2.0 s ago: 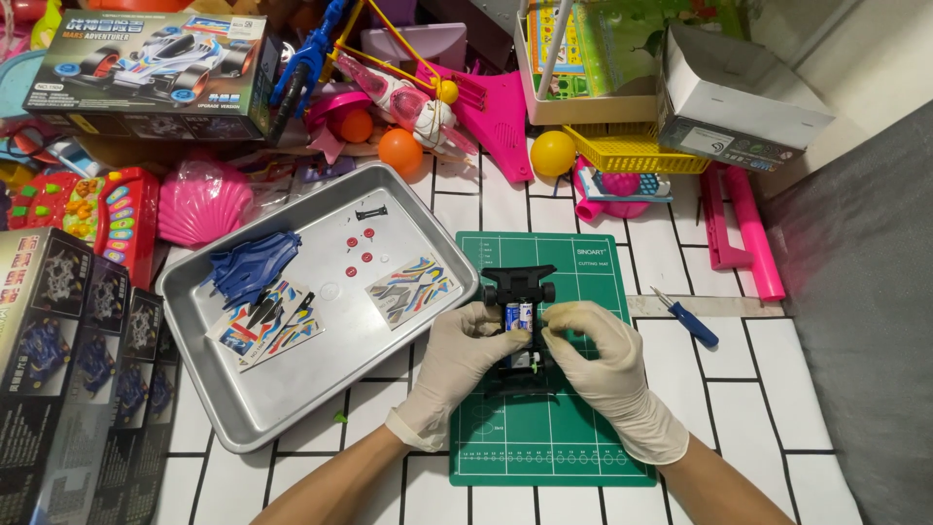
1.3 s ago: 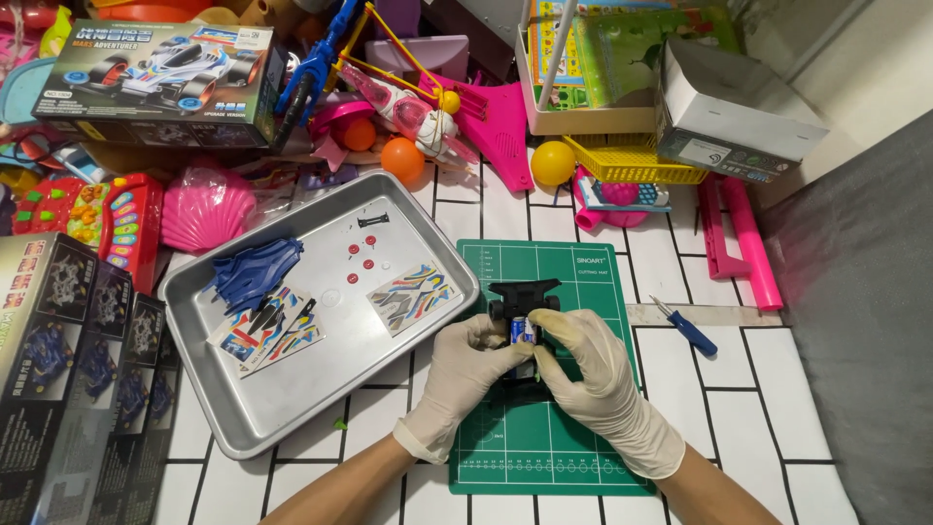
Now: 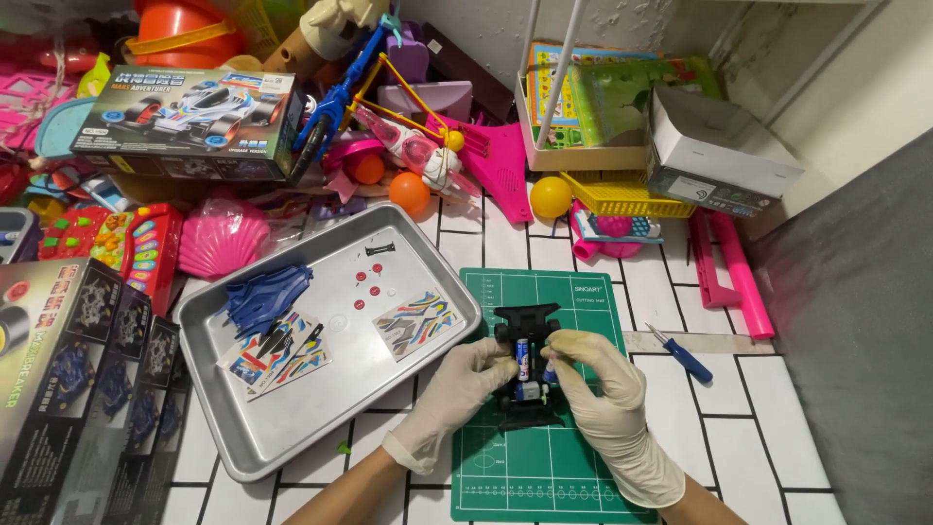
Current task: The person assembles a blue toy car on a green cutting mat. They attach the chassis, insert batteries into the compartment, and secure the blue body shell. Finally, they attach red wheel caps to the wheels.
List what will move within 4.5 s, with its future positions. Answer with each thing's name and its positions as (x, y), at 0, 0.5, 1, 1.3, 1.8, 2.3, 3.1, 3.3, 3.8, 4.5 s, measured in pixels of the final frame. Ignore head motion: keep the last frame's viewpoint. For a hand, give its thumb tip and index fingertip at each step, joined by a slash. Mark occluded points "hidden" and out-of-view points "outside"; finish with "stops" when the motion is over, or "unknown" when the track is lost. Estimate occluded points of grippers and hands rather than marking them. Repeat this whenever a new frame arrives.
black toy car chassis: (528, 365) (527, 367) (529, 371) (530, 374) (533, 383) (530, 379) (535, 381) (532, 382) (535, 389) (534, 390)
left hand: (519, 366)/(527, 356) (522, 368)/(530, 354) (531, 375)/(538, 352) (531, 374)/(539, 350) (530, 383)/(542, 375) (524, 379)/(537, 362) (525, 381)/(522, 356) (523, 381)/(520, 358) (536, 391)/(513, 357) (523, 369)/(518, 339)
right hand: (552, 358)/(552, 348) (528, 371)/(527, 346) (530, 373)/(519, 335) (526, 374)/(523, 330) (535, 376)/(533, 331) (532, 379)/(522, 345) (553, 360)/(556, 347) (553, 365)/(556, 351) (555, 369)/(559, 357) (552, 369)/(559, 347)

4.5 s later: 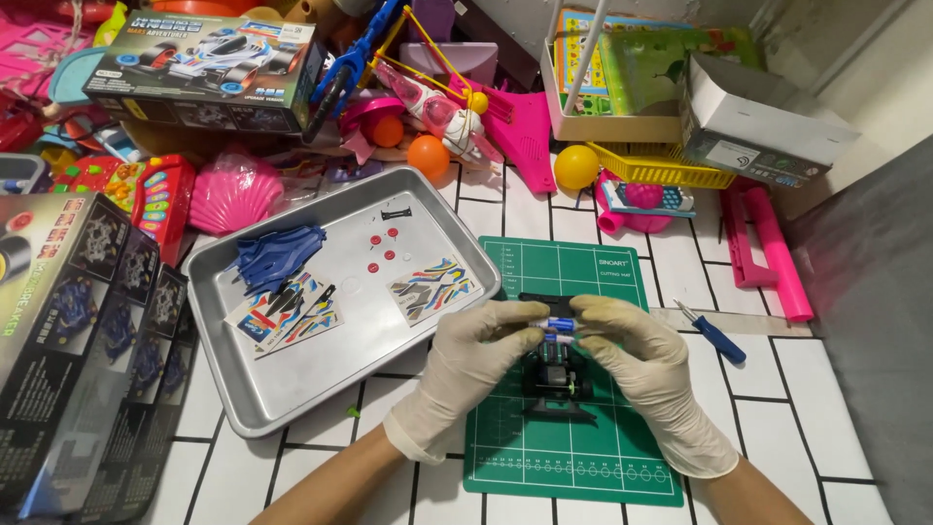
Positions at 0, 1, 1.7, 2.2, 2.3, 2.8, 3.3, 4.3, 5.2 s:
pair of blue AA batteries: (558, 330) (330, 358) (324, 362) (316, 329) (312, 318) stops
black battery holder clip: (395, 214) (395, 214) (395, 214) (395, 214) (395, 214) (395, 214) (395, 214) (395, 210) (558, 321)
small curved black latch: hidden hidden (325, 295) (328, 293) (326, 291) (330, 284) (370, 281) (369, 301) (369, 301)
left hand: (546, 336)/(543, 304) (310, 356)/(316, 345) (316, 303)/(321, 279) (316, 283)/(327, 274) (311, 282)/(327, 274) (322, 281)/(333, 272) (360, 280)/(374, 274) (377, 215)/(383, 210) (545, 324)/(549, 305)
right hand: (577, 339)/(585, 314) (596, 316)/(589, 313) (595, 316)/(587, 307) (593, 316)/(586, 306) (593, 316)/(585, 306) (592, 317)/(586, 306) (599, 311)/(594, 301) (599, 308)/(592, 303) (566, 337)/(570, 332)

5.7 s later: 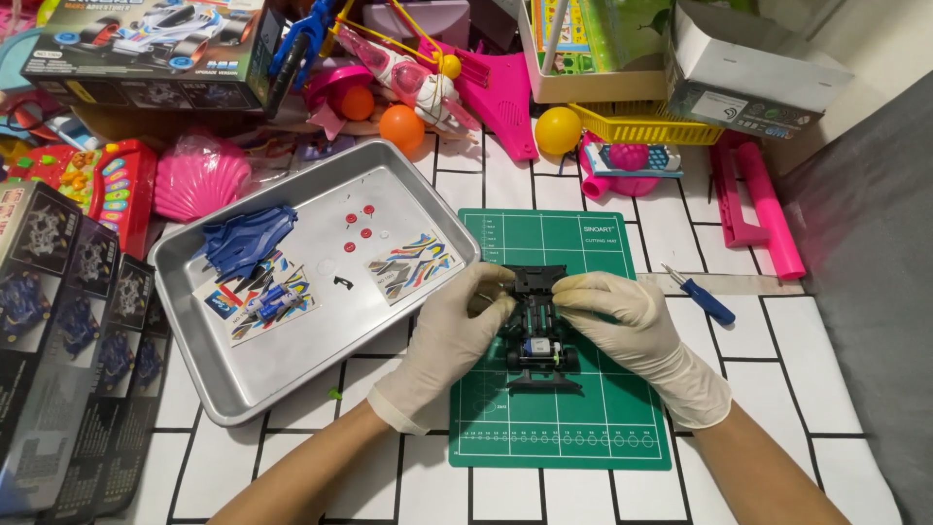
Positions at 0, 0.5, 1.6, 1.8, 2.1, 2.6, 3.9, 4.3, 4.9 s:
left hand: (514, 300)/(515, 271) (511, 326)/(516, 292) (512, 324)/(524, 301) (513, 324)/(526, 304) (513, 326)/(528, 306) (514, 324)/(530, 308) (513, 325)/(521, 302) stops
right hand: (554, 304)/(555, 304) (548, 308)/(546, 308) (554, 308)/(552, 311) (554, 311)/(554, 313) (554, 313)/(554, 317) (559, 312)/(555, 315) (558, 307)/(554, 310) (554, 308)/(552, 314) (578, 288)/(577, 279)

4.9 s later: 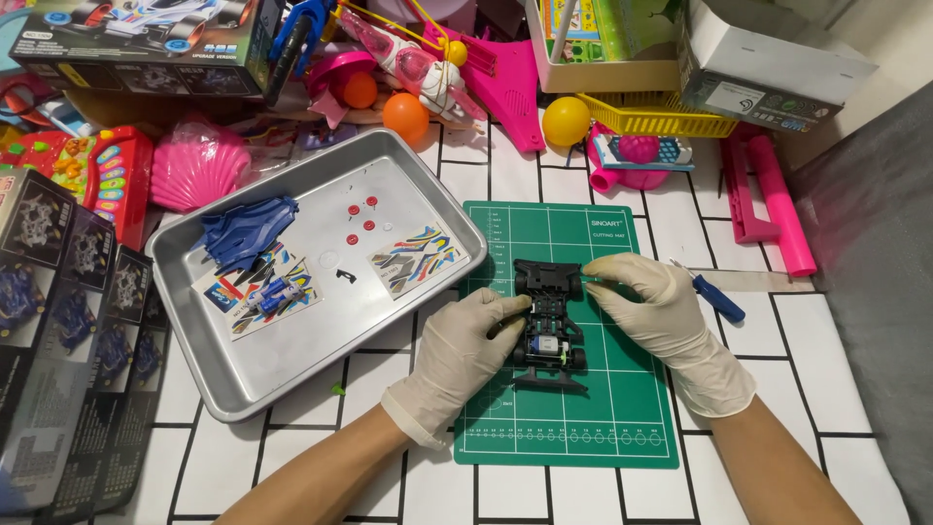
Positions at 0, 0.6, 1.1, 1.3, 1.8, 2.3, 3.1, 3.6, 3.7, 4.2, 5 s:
blue car body shell: (248, 232) (248, 232) (248, 232) (248, 232) (248, 232) (248, 232) (248, 232) (248, 232) (248, 232) (265, 219) (493, 293)
left hand: (521, 320)/(528, 298) (521, 319)/(531, 301) (521, 319)/(529, 303) (519, 318)/(528, 302) (520, 319)/(528, 304) (522, 319)/(527, 298) (513, 300)/(525, 280) (494, 289)/(494, 285) (416, 261)/(415, 248) (270, 244)/(268, 230) (468, 295)/(471, 278)
right hand: (586, 283)/(585, 275) (571, 291)/(569, 277) (565, 305)/(552, 290) (572, 299)/(558, 290) (574, 296)/(555, 297) (594, 279)/(580, 281) (604, 273)/(593, 268) (605, 269)/(596, 260) (606, 272)/(596, 262) (604, 271)/(594, 260) (573, 311)/(585, 261)

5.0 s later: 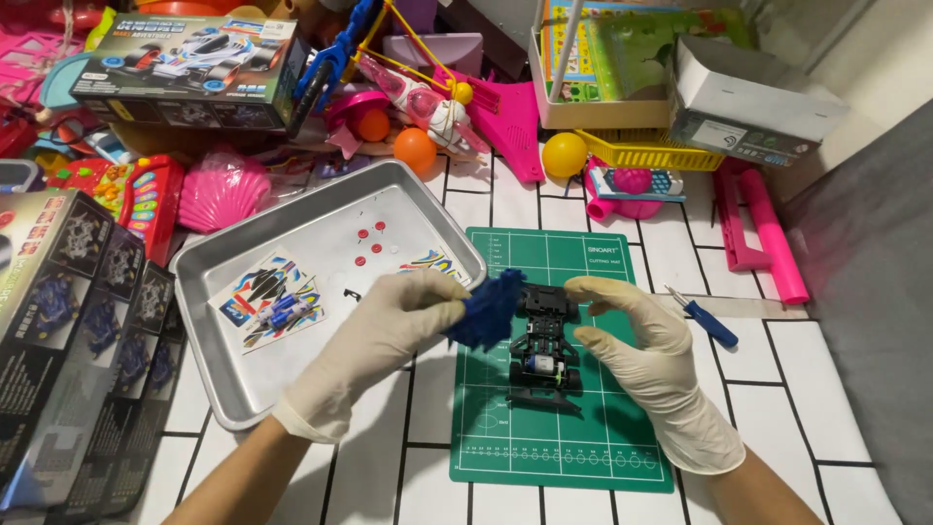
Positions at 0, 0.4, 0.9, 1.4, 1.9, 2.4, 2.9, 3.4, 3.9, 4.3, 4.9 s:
blue car body shell: (488, 311) (556, 347) (560, 356) (561, 367) (526, 325) (523, 328) (527, 335) (545, 325) (577, 303) (554, 332) (547, 337)
left hand: (466, 314)/(470, 298) (541, 342)/(541, 336) (557, 360)/(562, 361) (555, 368)/(563, 362) (539, 317)/(537, 308) (537, 318)/(536, 309) (540, 320)/(541, 320) (528, 316)/(532, 308) (535, 429)/(535, 324) (535, 413)/(522, 308) (543, 420)/(519, 302)
right hand: (566, 331)/(578, 284) (567, 325)/(571, 299) (578, 332)/(579, 310) (576, 333)/(577, 320) (539, 385)/(546, 309) (534, 413)/(534, 306) (541, 416)/(538, 311) (556, 402)/(551, 306) (605, 346)/(582, 287) (576, 388)/(558, 315) (567, 406)/(551, 323)

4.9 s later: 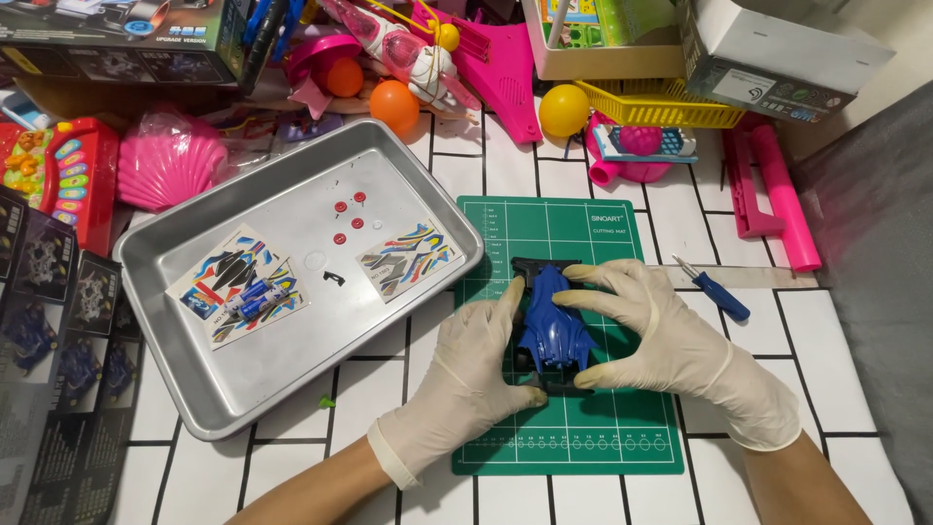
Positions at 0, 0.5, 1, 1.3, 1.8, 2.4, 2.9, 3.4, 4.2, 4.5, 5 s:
blue car body shell: (554, 322) (550, 318) (548, 316) stops
left hand: (546, 404)/(518, 279) (549, 404)/(517, 274) (546, 400)/(518, 279) (545, 399)/(519, 282) (544, 397)/(520, 285) (542, 395)/(533, 296) (543, 395)/(536, 296) (543, 394)/(535, 297) (544, 404)/(536, 298) (433, 285)/(425, 246) (326, 284)/(342, 276)
right hand: (574, 391)/(556, 304) (566, 392)/(554, 302) (563, 383)/(553, 299) (565, 381)/(552, 297) (567, 380)/(553, 296) (565, 380)/(548, 292) (563, 376)/(549, 293) (552, 367)/(548, 291) (549, 362)/(546, 286) (549, 338)/(548, 291) (555, 331)/(555, 284)

